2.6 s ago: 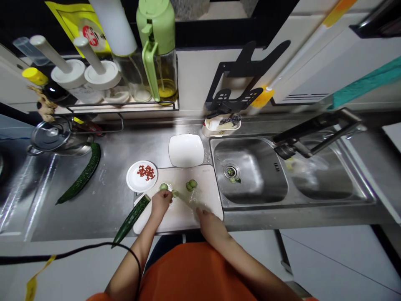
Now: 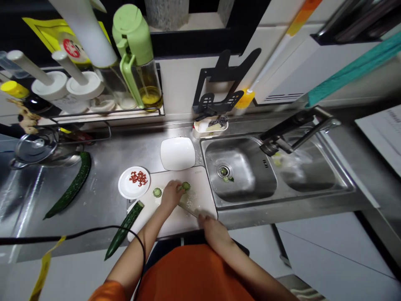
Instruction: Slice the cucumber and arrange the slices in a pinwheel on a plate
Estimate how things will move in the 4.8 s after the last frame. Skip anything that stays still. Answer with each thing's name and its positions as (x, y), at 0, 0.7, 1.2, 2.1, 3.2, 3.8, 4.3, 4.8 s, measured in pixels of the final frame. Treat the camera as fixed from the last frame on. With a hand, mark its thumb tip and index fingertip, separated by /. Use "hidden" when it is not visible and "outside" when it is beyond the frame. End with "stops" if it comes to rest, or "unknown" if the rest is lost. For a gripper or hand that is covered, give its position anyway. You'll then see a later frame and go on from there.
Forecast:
kitchen knife with black handle: (195, 215) (197, 214) (196, 214) (197, 213) (189, 208) (186, 206) (185, 207) (190, 210)
cucumber slice: (186, 186) (187, 185) (187, 186) hidden (169, 196) (169, 196) (169, 197) (164, 194)
left hand: (182, 190)/(182, 186) (185, 188)/(186, 184) (186, 188)/(188, 185) (187, 188)/(190, 187) (164, 197)/(166, 200) (164, 197)/(166, 199) (164, 197)/(166, 198) (160, 196)/(162, 199)
right hand: (210, 224)/(201, 220) (211, 224)/(201, 220) (211, 224)/(202, 220) (211, 223)/(202, 219) (203, 220)/(193, 214) (197, 215)/(190, 212) (195, 216)/(188, 213) (204, 223)/(194, 213)

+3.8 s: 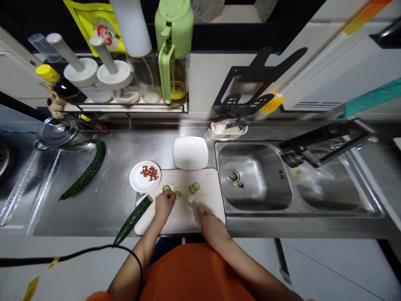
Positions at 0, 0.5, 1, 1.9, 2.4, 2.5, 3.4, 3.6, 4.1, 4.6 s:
kitchen knife with black handle: (195, 207) (194, 208) (199, 211) (204, 214) (205, 215) (205, 214) (205, 214) (204, 213) (203, 213) (200, 212)
cucumber slice: (178, 195) (178, 195) (173, 192) (167, 189) stops
cucumber slice: hidden hidden hidden (196, 186) (197, 186) (197, 186) (198, 189) (192, 189) (180, 197) (180, 196)
left hand: (173, 195)/(175, 197) (173, 195)/(175, 197) (170, 193)/(171, 196) (189, 189)/(189, 183) (194, 189)/(196, 184) (194, 189)/(196, 184) (197, 190)/(200, 187) (190, 190)/(191, 187) (176, 197)/(181, 194) (174, 196)/(178, 197)
right hand: (207, 219)/(199, 214) (205, 220)/(196, 215) (213, 227)/(203, 215) (218, 228)/(207, 220) (221, 229)/(209, 221) (221, 229)/(210, 221) (220, 227)/(209, 221) (221, 227)/(209, 221) (220, 227)/(207, 216) (216, 227)/(205, 218)

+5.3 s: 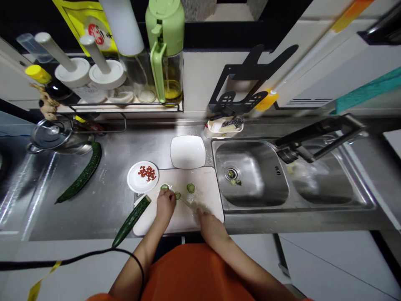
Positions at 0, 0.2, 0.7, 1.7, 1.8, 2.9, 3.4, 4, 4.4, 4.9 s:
kitchen knife with black handle: (195, 208) (195, 207) (194, 207) (198, 211) (198, 211) (202, 214) (202, 213) (203, 214) (199, 209) (196, 206)
cucumber slice: (177, 196) (177, 196) (177, 195) (166, 189) stops
cucumber slice: (190, 188) (190, 188) (190, 188) (190, 188) (190, 188) (193, 189) (189, 189) (180, 194) stops
left hand: (173, 195)/(176, 196) (173, 195)/(176, 195) (173, 195)/(177, 196) (162, 190)/(163, 187) (162, 189)/(164, 186) (189, 192)/(191, 190) (186, 190)/(187, 191) (176, 193)/(178, 193) stops
right hand: (207, 220)/(199, 216) (207, 220)/(199, 216) (207, 222)/(198, 216) (215, 228)/(203, 216) (215, 227)/(203, 216) (218, 227)/(207, 220) (218, 228)/(207, 220) (221, 229)/(208, 220) (215, 226)/(204, 217) (209, 217)/(200, 213)

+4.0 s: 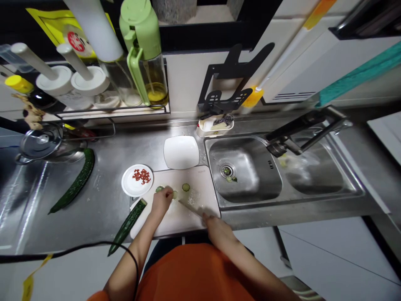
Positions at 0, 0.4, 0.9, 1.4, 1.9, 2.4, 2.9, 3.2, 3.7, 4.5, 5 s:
kitchen knife with black handle: (199, 212) (195, 208) (191, 205) (190, 204) (193, 207) (194, 207) (196, 209) (199, 211) stops
cucumber slice: (175, 195) (175, 194) (175, 195) (175, 194) (164, 191) (160, 190) stops
cucumber slice: (185, 187) (185, 187) (185, 187) (185, 187) (185, 187) (185, 187) (185, 187) (185, 187) (186, 187) (182, 190) (176, 196)
left hand: (171, 194)/(173, 194) (170, 195)/(173, 196) (169, 195)/(172, 193) (169, 194)/(172, 193) (162, 194)/(163, 193) (155, 192)/(157, 192) (178, 189)/(180, 183) (184, 189)/(185, 184) (184, 189)/(186, 185) (179, 189)/(181, 190) (172, 196)/(175, 196)
right hand: (216, 226)/(204, 219) (210, 224)/(200, 216) (204, 215)/(196, 212) (202, 215)/(194, 209) (210, 221)/(200, 215) (209, 220)/(200, 213) (212, 223)/(202, 216) (214, 224)/(204, 217) (214, 225)/(203, 218) stops

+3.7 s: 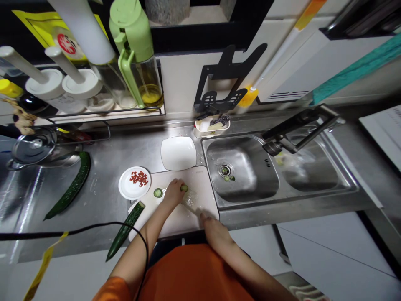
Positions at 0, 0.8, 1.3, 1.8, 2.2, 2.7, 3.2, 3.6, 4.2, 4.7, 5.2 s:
kitchen knife with black handle: (197, 212) (197, 212) (197, 214) (191, 210) (189, 209) (187, 208) (191, 212) (193, 212) (196, 216) (213, 209) (210, 199)
cucumber slice: (184, 188) (180, 191) (174, 197) (174, 197) (174, 197) (174, 197) (174, 197) (160, 193) stops
left hand: (182, 190)/(184, 186) (177, 191)/(179, 192) (170, 198)/(173, 198) (168, 198)/(170, 194) (168, 198)/(169, 193) (168, 198)/(169, 193) (169, 199)/(172, 196) (158, 197)/(159, 196) (153, 197)/(155, 194) (158, 209)/(161, 207) (158, 209)/(161, 206)
right hand: (213, 226)/(202, 218) (213, 226)/(202, 217) (215, 227)/(204, 219) (208, 221)/(198, 214) (204, 217)/(196, 214) (201, 216)/(194, 212) (210, 224)/(199, 213) (213, 224)/(200, 210) (211, 225)/(200, 211) (218, 216)/(213, 200) (209, 210)/(208, 194)

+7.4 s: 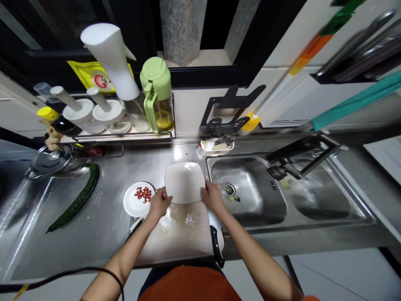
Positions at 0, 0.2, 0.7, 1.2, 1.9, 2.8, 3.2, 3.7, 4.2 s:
white rounded-square plate: (185, 182) (186, 197) (187, 208) stops
cucumber slice: (161, 211) (161, 211) (161, 211) (161, 211) (161, 211) (179, 220) (181, 216) (184, 208) (186, 193)
left hand: (170, 196)/(167, 196) (171, 211)/(167, 212) (172, 223)/(169, 223) (168, 222)/(166, 218) (157, 216)/(159, 214) (179, 219)/(179, 216) (180, 211)/(181, 216) (185, 208)/(183, 203) (182, 193)/(185, 192)
right hand: (205, 188)/(202, 186) (206, 203)/(204, 200) (205, 215)/(206, 212) (204, 216)/(207, 209) (204, 216)/(207, 208) (183, 216)/(181, 216) (185, 216)/(184, 218) (189, 211)/(187, 212) (190, 194)/(188, 195)

